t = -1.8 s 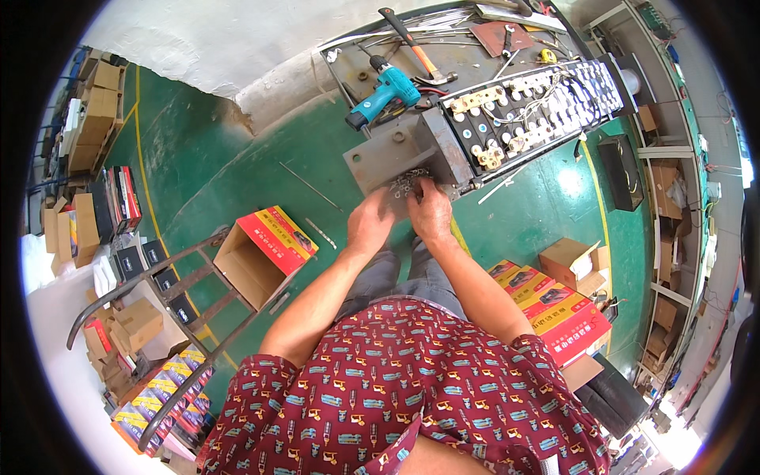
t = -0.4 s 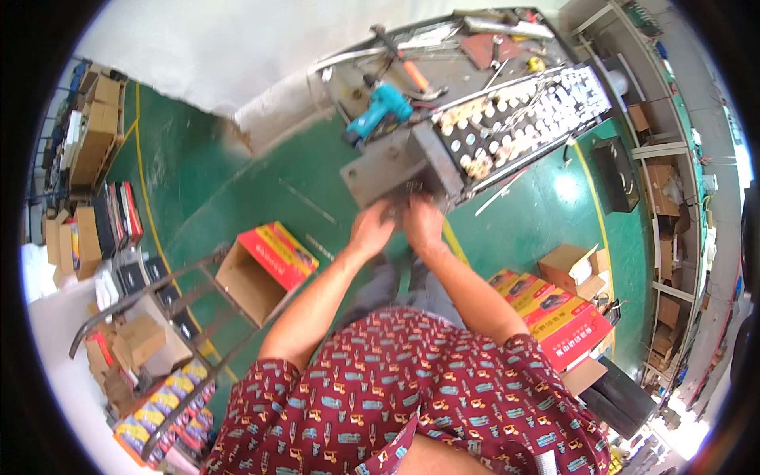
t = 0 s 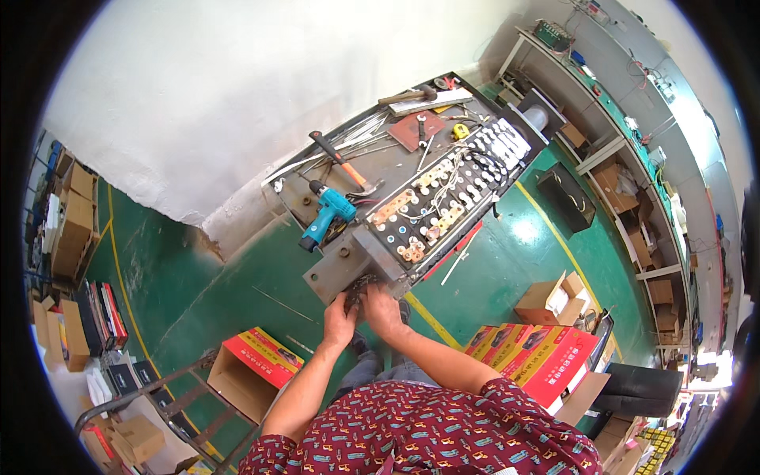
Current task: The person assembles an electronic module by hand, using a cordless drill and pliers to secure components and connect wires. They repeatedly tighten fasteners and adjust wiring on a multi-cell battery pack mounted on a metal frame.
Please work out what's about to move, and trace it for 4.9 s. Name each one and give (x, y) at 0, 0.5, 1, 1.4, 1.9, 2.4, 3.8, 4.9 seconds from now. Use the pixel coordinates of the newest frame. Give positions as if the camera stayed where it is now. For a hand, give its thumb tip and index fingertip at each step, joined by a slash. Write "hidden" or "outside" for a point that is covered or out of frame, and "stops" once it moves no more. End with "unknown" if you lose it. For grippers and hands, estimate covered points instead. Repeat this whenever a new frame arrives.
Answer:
teal cordless drill: (329, 211) (329, 211) (329, 211) (329, 211) (329, 211) (329, 211) (325, 203) (232, 156)
red-handled long-nose pliers: (363, 202) (363, 202) (363, 202) (363, 202) (363, 202) (363, 202) (363, 202) (383, 207)
left hand: (354, 306)/(351, 294) (369, 308)/(372, 302) (431, 163)/(429, 161) (435, 167)/(429, 166) (437, 169)/(434, 168) (322, 202)/(329, 195) (320, 230)/(312, 208) (231, 180)/(235, 177)
right hand: (362, 297)/(368, 291) (378, 307)/(379, 302) (475, 247)/(469, 245) (482, 248)/(476, 247) (474, 244)/(469, 242) (468, 286)/(465, 288) (390, 336)/(390, 338) (366, 215)/(374, 223)

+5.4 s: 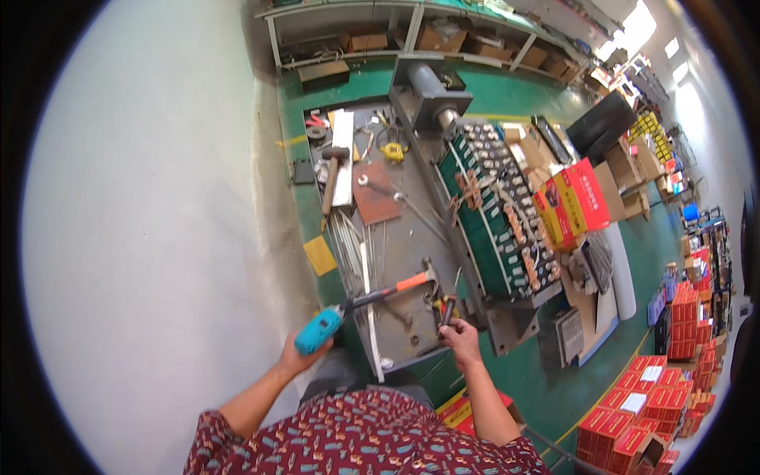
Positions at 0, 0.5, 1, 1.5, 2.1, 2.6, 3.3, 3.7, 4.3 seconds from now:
teal cordless drill: (319, 330) (367, 268) (369, 242) (369, 242) (369, 242) (369, 242) (369, 242) (369, 242) (364, 251)
red-handled long-nose pliers: (449, 309) (433, 326) (412, 251) (391, 231) (408, 221) (422, 223) (434, 266) (424, 256) (469, 255)
left hand: (332, 344)/(328, 335) (347, 274)/(357, 253) (373, 233)/(380, 233) (411, 100)/(410, 97) (405, 95)/(401, 96) (444, 192)/(442, 197) (457, 224)/(448, 227) (444, 228)/(441, 236) (346, 242)/(380, 237)
right hand: (445, 328)/(444, 323) (425, 334)/(423, 328) (406, 270)/(407, 268) (382, 246)/(382, 251) (389, 235)/(388, 236) (407, 246)/(407, 233) (421, 280)/(417, 266) (402, 272)/(407, 259) (446, 260)/(450, 255)

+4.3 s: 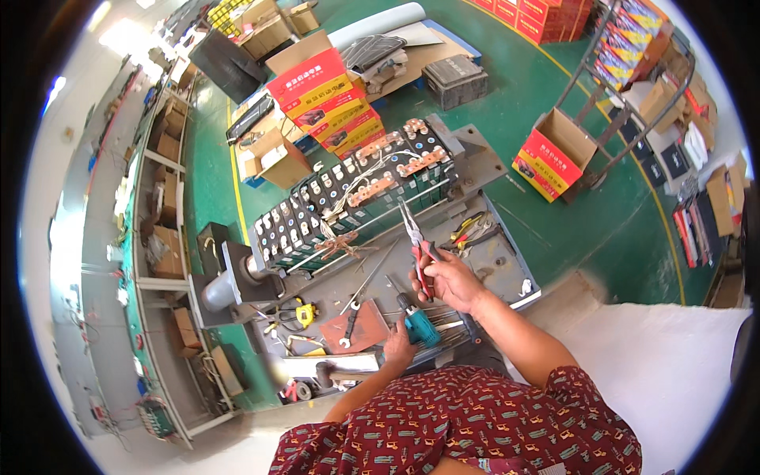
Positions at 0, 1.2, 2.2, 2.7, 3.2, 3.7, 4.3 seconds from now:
teal cordless drill: (418, 328) (315, 145) (325, 130) (325, 128) (321, 126) (321, 129) (311, 131)
red-handled long-nose pliers: (420, 247) (394, 224) (389, 222) (387, 220) (385, 222) stops
left hand: (413, 346)/(401, 314) (337, 169)/(314, 181) (338, 153)/(317, 157) (334, 158)/(314, 154) (335, 154)/(313, 154) (334, 159)/(315, 157) (326, 161)/(309, 159)
right hand: (428, 269)/(422, 265) (392, 234)/(384, 236) (383, 235)/(380, 236) (381, 234)/(377, 235) (382, 239)/(378, 236) (380, 237)/(377, 237) (379, 241)/(375, 244)

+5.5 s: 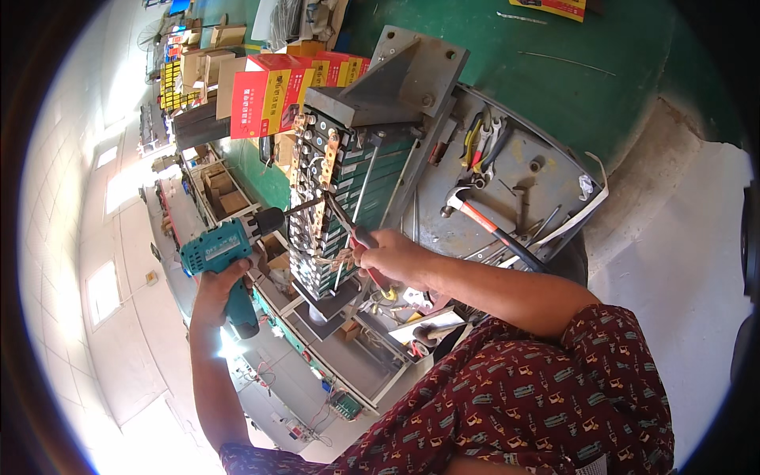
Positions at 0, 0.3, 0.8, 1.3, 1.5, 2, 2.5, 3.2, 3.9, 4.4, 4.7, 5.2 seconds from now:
teal cordless drill: (222, 249) (221, 249) (220, 249) (221, 249) (220, 249) (220, 247) (221, 249) (222, 252) (222, 249) (227, 266) (293, 339) (456, 295)
red-handled long-nose pliers: (355, 235) (354, 233) (353, 234) (354, 233) (353, 234) (355, 232) (355, 230) (355, 231) (355, 232) (375, 237) (457, 233) (463, 279)
left hand: (246, 261)/(242, 251) (247, 261)/(243, 251) (245, 260)/(245, 252) (247, 262)/(239, 249) (248, 262)/(242, 249) (249, 261)/(245, 252) (247, 257)/(249, 252) (250, 261)/(251, 257) (248, 258)/(247, 250) (253, 268)/(253, 263) (313, 342)/(308, 323) (459, 288)/(453, 276)
right hand: (359, 261)/(358, 262) (359, 258)/(358, 259) (351, 252)/(356, 258) (352, 251)/(354, 254) (354, 252)/(353, 254) (354, 248)/(357, 254) (357, 249)/(356, 252) (358, 252)/(355, 253) (357, 251)/(355, 252) (380, 253)/(372, 247) (468, 250)/(454, 239) (470, 288)/(465, 280)

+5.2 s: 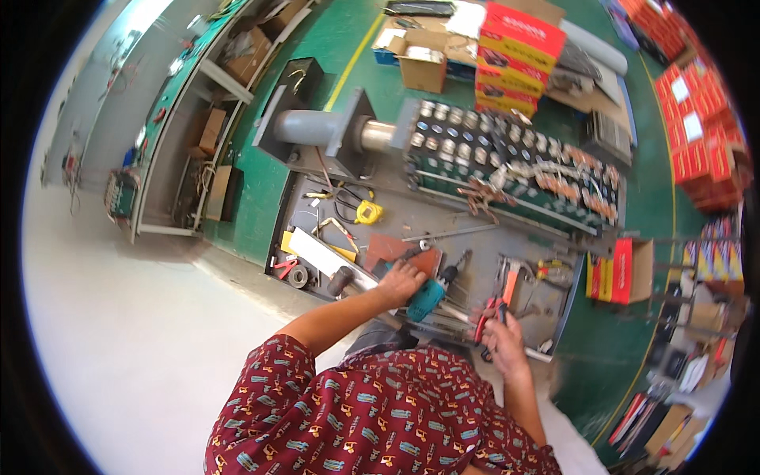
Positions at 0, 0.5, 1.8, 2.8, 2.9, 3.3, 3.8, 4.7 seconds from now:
red-handled long-nose pliers: (490, 311) (462, 293) (447, 283) (460, 298) (460, 299) (464, 300) (443, 289) (489, 298)
left hand: (409, 289)/(420, 278) (344, 184)/(344, 180) (344, 166)/(339, 150) (332, 157)/(327, 154) (333, 157)/(327, 154) (328, 156)/(318, 152) (394, 211)/(396, 205) (478, 244)/(476, 248)
right hand: (491, 322)/(486, 311) (458, 309)/(456, 300) (448, 302)/(446, 289) (451, 314)/(453, 296) (451, 315)/(452, 298) (455, 315)/(455, 298) (440, 309)/(434, 288) (492, 319)/(476, 302)

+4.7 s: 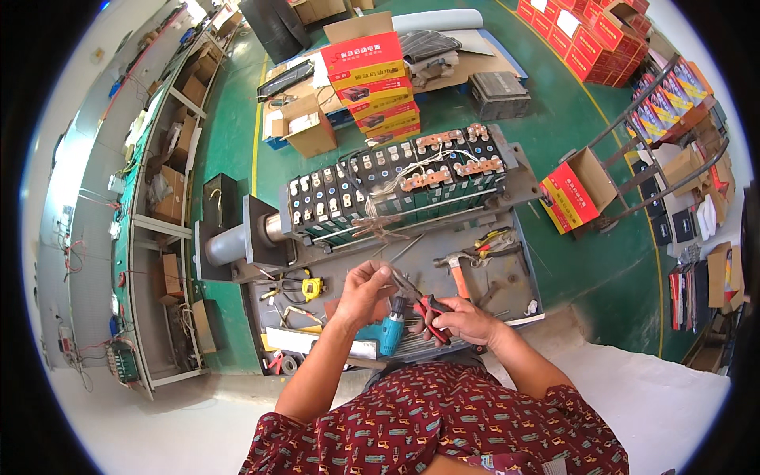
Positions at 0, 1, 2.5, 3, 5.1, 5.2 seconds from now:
teal cordless drill: (387, 331) (387, 331) (327, 152) (360, 135) (366, 113) (367, 112)
red-handled long-nose pliers: (425, 305) (435, 284) (381, 228) (379, 220) (378, 213) (378, 213)
left hand: (387, 269)/(390, 272) (383, 324)/(383, 303) (324, 176)/(312, 167) (354, 154)/(337, 148) (346, 133)/(339, 127) (346, 132)/(340, 127)
right hand: (436, 322)/(418, 314) (440, 306)/(436, 305) (370, 241)/(368, 233) (367, 228)/(362, 226) (359, 220)/(359, 219) (359, 220)/(359, 219)

